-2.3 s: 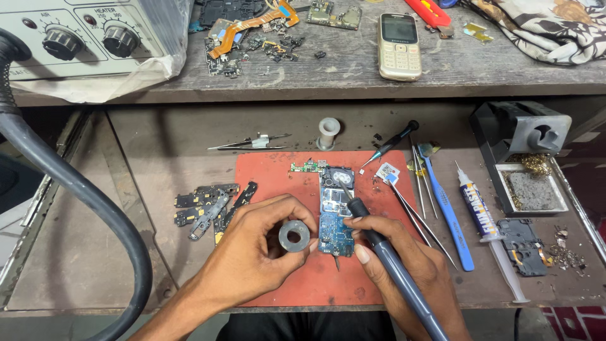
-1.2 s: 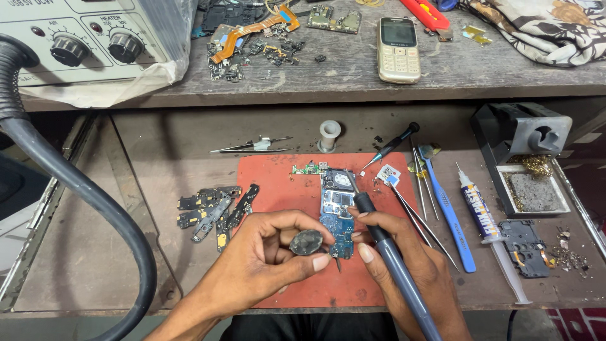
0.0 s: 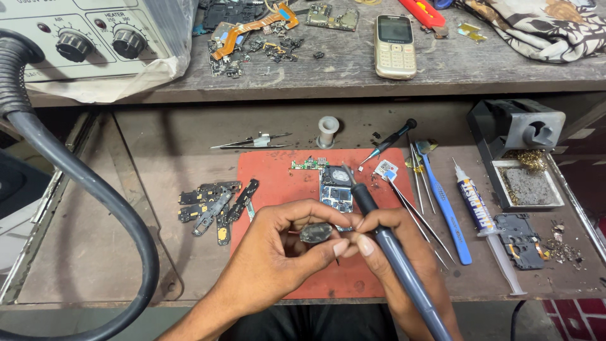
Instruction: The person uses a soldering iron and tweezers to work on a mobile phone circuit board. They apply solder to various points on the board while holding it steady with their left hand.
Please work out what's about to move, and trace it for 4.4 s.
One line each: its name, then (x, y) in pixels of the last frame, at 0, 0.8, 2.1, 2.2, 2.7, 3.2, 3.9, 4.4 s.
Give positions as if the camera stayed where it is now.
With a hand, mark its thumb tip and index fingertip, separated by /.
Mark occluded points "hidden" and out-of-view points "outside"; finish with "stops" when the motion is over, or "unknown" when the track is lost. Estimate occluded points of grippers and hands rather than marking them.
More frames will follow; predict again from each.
small grey wire spool: (314, 234) (307, 233) (293, 237) (293, 237) (300, 235) (287, 227) (304, 240) (293, 234)
left hand: (342, 248)/(348, 228) (329, 247)/(334, 241) (318, 250)/(318, 240) (319, 249)/(321, 241) (322, 249)/(332, 239) (311, 239)/(313, 230) (334, 256)/(330, 249) (322, 250)/(322, 239)
right hand: (364, 241)/(362, 228) (358, 243)/(364, 232) (349, 247)/(371, 228) (350, 247)/(370, 229) (351, 249)/(373, 230) (351, 251)/(373, 232) (346, 255)/(372, 234) (357, 247)/(382, 232)

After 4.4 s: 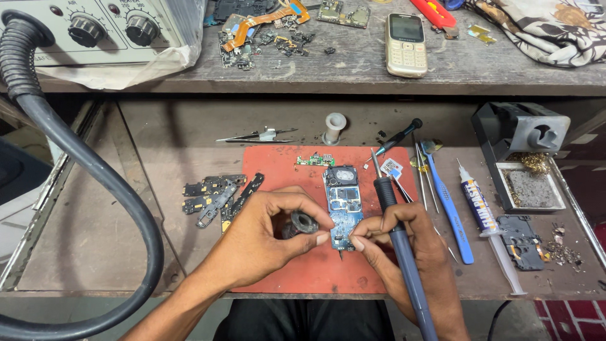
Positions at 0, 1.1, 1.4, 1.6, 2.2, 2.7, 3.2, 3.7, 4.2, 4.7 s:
blue-grey soldering iron: (403, 249) (404, 246) (405, 245) (405, 244) (408, 246) (412, 244) (414, 242) (414, 242) (417, 241) (409, 242)
left hand: (327, 241)/(327, 231) (326, 227)/(336, 226) (337, 230)/(338, 230) (341, 233)/(341, 230) (329, 243)/(333, 230) (322, 232)/(321, 221) (355, 242)/(362, 191) (347, 231)/(350, 212) (351, 225)/(352, 219) (354, 227)/(348, 191)
right hand: (362, 240)/(386, 226) (363, 237)/(386, 223) (363, 237)/(387, 220) (360, 239)/(387, 222) (361, 240)/(389, 224) (365, 235)/(394, 219) (367, 233)/(397, 219) (369, 232)/(396, 217) (365, 235)/(398, 216) (362, 234)/(393, 216)

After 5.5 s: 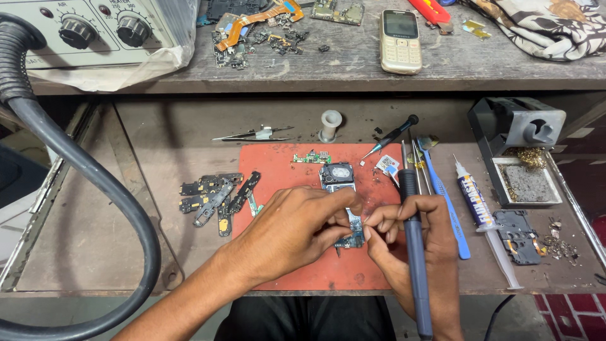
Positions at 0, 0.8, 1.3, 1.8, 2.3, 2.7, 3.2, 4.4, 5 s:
blue-grey soldering iron: (415, 241) (419, 245) (419, 246) (417, 243) (419, 244) (422, 242) (448, 241) (497, 235) (489, 241)
left hand: (347, 233)/(353, 206) (360, 239)/(363, 222) (356, 235)/(359, 225) (355, 236)/(359, 226) (354, 234)/(358, 224) (348, 228)/(353, 221) (344, 223)/(349, 217) (340, 234)/(344, 231) (344, 235)/(349, 229)
right hand: (366, 233)/(399, 214) (372, 237)/(403, 220) (371, 236)/(402, 218) (368, 234)/(402, 217) (368, 232)/(403, 217) (372, 230)/(406, 215) (418, 212)/(429, 186) (438, 222)/(440, 224) (427, 232)/(432, 227)

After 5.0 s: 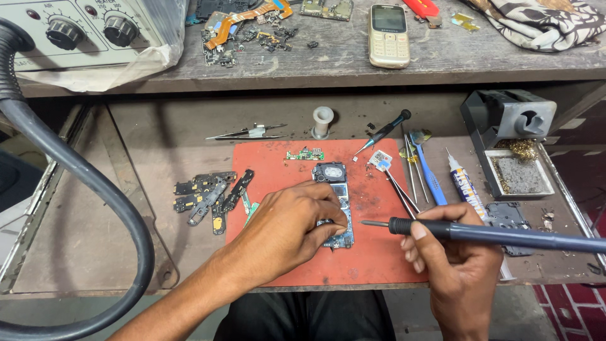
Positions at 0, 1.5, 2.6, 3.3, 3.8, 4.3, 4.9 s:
blue-grey soldering iron: (478, 234) (459, 255) (448, 272) (449, 273) (456, 268) (453, 269) (451, 271)
left hand: (334, 231)/(339, 225) (334, 223)/(338, 219) (333, 219)/(335, 216) stops
right hand: (417, 226)/(422, 221) (402, 243)/(410, 232) (396, 252)/(407, 237) (400, 253)/(411, 239) (406, 247)/(415, 240) (402, 250)/(411, 235) (401, 251)/(414, 235)

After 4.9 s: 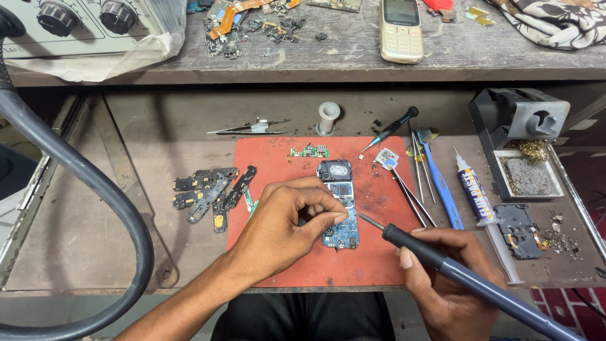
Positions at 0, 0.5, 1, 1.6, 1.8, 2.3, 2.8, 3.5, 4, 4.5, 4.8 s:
blue-grey soldering iron: (459, 273) (445, 283) (439, 287) (435, 289) (435, 290) (453, 282) (476, 265) (487, 241) (482, 238) (474, 243) (476, 245)
right hand: (408, 251)/(421, 235) (397, 257)/(409, 240) (392, 261)/(402, 242) (391, 263)/(400, 244) (392, 265)/(399, 246) (401, 252)/(413, 235) (422, 240)/(433, 234) (436, 221)/(439, 223) (433, 220)/(436, 224) (421, 226)/(429, 225) (423, 228)/(428, 227)

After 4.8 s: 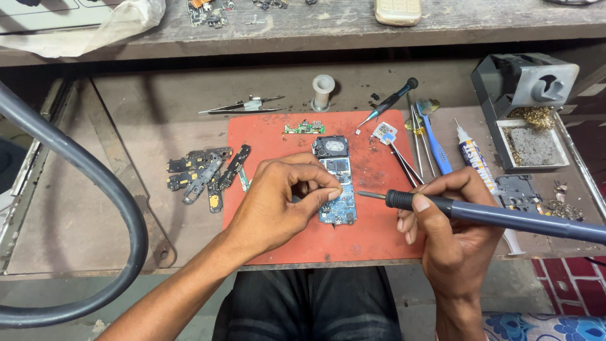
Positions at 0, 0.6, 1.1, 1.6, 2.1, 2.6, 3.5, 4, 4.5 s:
blue-grey soldering iron: (475, 213) (473, 214) (480, 220) (481, 226) (481, 227) (479, 231) stops
left hand: (333, 194)/(336, 191) (334, 194)/(336, 191) (334, 193)/(337, 191) (333, 199)/(336, 195) (326, 208)/(339, 199) (326, 211)/(338, 199) (311, 184)/(320, 176) (320, 186)/(323, 186) (322, 194)/(336, 188)
right hand: (420, 198)/(426, 196) (418, 201)/(426, 196) (419, 203)/(430, 200) (423, 206)/(435, 201) (419, 212)/(432, 202) stops

